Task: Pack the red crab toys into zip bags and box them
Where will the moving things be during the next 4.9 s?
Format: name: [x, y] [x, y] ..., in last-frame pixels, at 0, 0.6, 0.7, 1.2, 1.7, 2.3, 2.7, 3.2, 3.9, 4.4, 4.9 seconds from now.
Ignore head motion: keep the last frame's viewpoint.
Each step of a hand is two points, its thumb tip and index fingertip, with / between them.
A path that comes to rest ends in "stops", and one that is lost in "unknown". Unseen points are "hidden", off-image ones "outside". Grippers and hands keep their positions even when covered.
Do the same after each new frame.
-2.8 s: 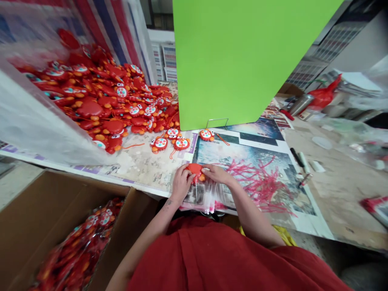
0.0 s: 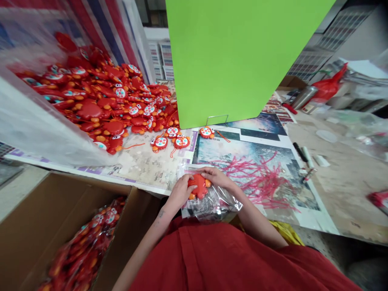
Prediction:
red crab toy: [198, 186] [198, 186] [200, 186] [200, 184] [199, 183] [202, 186] [201, 178] [201, 176] [199, 186] [200, 193] [201, 191]
clear plastic zip bag: [210, 198] [208, 196] [209, 196] [208, 195] [207, 193] [203, 190] [200, 183] [201, 180] [199, 187] stops
left hand: [194, 186]/[194, 181] [197, 185]/[191, 177] [198, 185]/[192, 177] [199, 185]/[191, 178] [198, 185]/[191, 177] [200, 184]/[198, 180] [194, 179]/[182, 165] [190, 176]/[189, 174] [189, 179]/[186, 175] [187, 176]/[186, 178] [190, 176]/[189, 173]
right hand: [201, 175]/[196, 173] [204, 171]/[202, 168] [206, 171]/[204, 167] [207, 171]/[202, 168] [210, 173]/[203, 167] [204, 167]/[201, 160] [208, 161]/[207, 156] [211, 160]/[212, 157] [205, 171]/[196, 174] [205, 175]/[197, 179] [196, 172]/[189, 168]

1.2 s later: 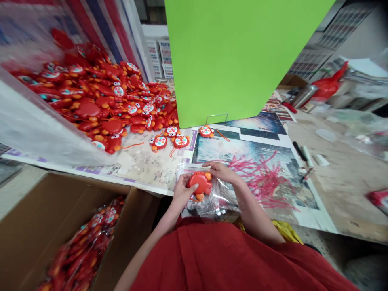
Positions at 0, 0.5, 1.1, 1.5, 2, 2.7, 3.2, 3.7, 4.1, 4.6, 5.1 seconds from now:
red crab toy: [199, 184] [198, 183] [202, 186] [201, 178] [202, 175] [199, 186] [200, 192] stops
clear plastic zip bag: [208, 194] [207, 193] [203, 190] [200, 183] [201, 179] [199, 187] [198, 189] [199, 188] [200, 192] stops
left hand: [199, 184]/[191, 177] [198, 184]/[191, 176] [200, 184]/[197, 180] [194, 178]/[182, 165] [190, 175]/[188, 174] [188, 179]/[186, 174] [186, 176]/[185, 177] [189, 175]/[189, 172] [191, 177]/[193, 172] stops
right hand: [206, 170]/[202, 167] [210, 173]/[203, 167] [203, 166]/[200, 159] [208, 160]/[206, 155] [211, 159]/[212, 156] [205, 170]/[196, 173] [204, 174]/[196, 178] [196, 172]/[189, 167] [190, 172]/[181, 164] stops

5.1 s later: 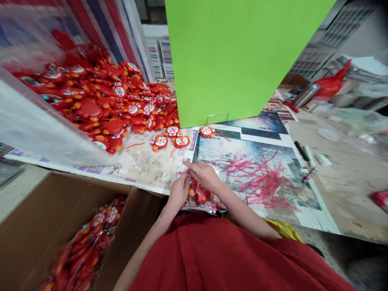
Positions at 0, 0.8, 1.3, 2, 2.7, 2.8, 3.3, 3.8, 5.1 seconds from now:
red crab toy: [200, 192] [200, 188] [198, 185] [198, 185] [198, 184] [198, 184] [187, 181] [9, 254] hidden
clear plastic zip bag: [201, 192] [200, 186] [197, 183] [196, 183] [197, 183] [196, 183] [186, 181] [15, 252] hidden
left hand: [189, 178]/[192, 172] [187, 176]/[187, 174] [186, 176]/[184, 178] [185, 176]/[184, 177] [181, 177]/[182, 180] [181, 176]/[182, 180] [173, 172]/[170, 168] [122, 210]/[119, 196] [196, 178]/[192, 175]
right hand: [191, 170]/[183, 163] [253, 158]/[251, 152] [207, 163]/[206, 167] [203, 171]/[202, 172] [209, 169]/[207, 170] [209, 168]/[207, 169] [204, 170]/[200, 167] [203, 169]/[200, 168] [187, 146]/[184, 139]

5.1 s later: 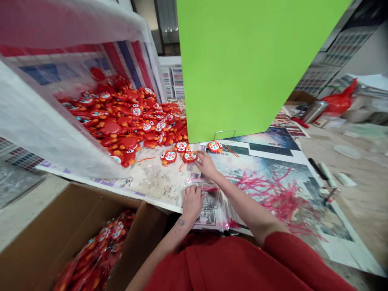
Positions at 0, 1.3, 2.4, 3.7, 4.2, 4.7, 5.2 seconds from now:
red crab toy: [190, 156] [221, 176] [237, 167] [230, 177] [222, 184] [211, 186] [210, 196]
clear plastic zip bag: [207, 206] [207, 206] [207, 206] [207, 206] [211, 209] [213, 210] [212, 212]
left hand: [205, 194]/[201, 191] [204, 190]/[203, 187] [204, 192]/[205, 193] [207, 195]/[205, 194] [210, 197]/[209, 191] [209, 198]/[208, 197] [206, 195]/[206, 195]
right hand: [196, 161]/[194, 154] [224, 183]/[222, 172] [238, 173]/[240, 163] [231, 184]/[229, 174] [225, 191]/[221, 178] [214, 183]/[211, 178] [207, 183]/[207, 189]

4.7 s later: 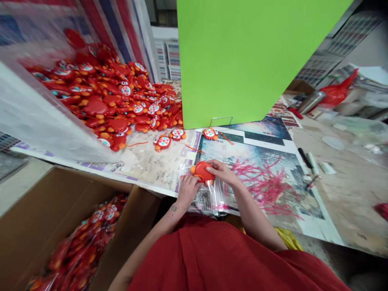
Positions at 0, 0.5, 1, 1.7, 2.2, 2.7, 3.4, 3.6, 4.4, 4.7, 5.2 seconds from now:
red crab toy: [204, 171] [202, 181] [202, 180] [201, 183] [206, 199] [205, 192] [205, 196] [205, 198] [203, 191] stops
left hand: [201, 183]/[200, 182] [198, 180]/[198, 180] [198, 179]/[198, 180] [199, 179]/[198, 181] [200, 180]/[200, 181] [193, 174]/[186, 167] [197, 178]/[201, 177] [196, 180]/[201, 182] [194, 178]/[196, 178] [194, 179]/[195, 180] [193, 179]/[195, 176]
right hand: [207, 169]/[204, 164] [200, 169]/[200, 175] [208, 174]/[204, 170] [209, 173]/[205, 164] [209, 170]/[206, 163] [214, 165]/[211, 159] [198, 175]/[192, 167] [198, 175]/[189, 169] unknown

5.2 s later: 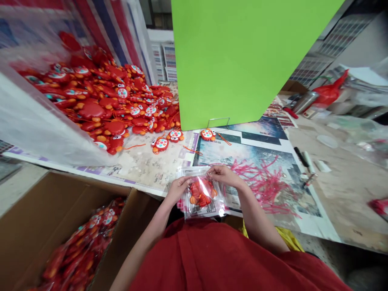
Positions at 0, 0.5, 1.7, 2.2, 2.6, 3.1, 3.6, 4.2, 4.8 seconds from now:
red crab toy: [202, 192] [204, 189] [200, 188] [163, 196] [75, 236] hidden hidden hidden hidden
red crab toy: [207, 134] [207, 134] [207, 134] [207, 134] [207, 134] [207, 134] [205, 135] [215, 154] [209, 165]
clear plastic zip bag: [203, 194] [204, 193] [202, 192] [165, 196] [75, 234] hidden hidden hidden hidden
left hand: [192, 180]/[193, 178] [190, 181]/[193, 176] [188, 179]/[188, 176] [154, 178]/[153, 173] unknown
right hand: [210, 177]/[208, 176] [214, 174]/[211, 172] [207, 167]/[204, 170] [205, 170]/[203, 170] [205, 171]/[203, 170] [206, 171]/[204, 170] [198, 139]/[202, 129] [217, 161]/[216, 148] [211, 173]/[208, 161]

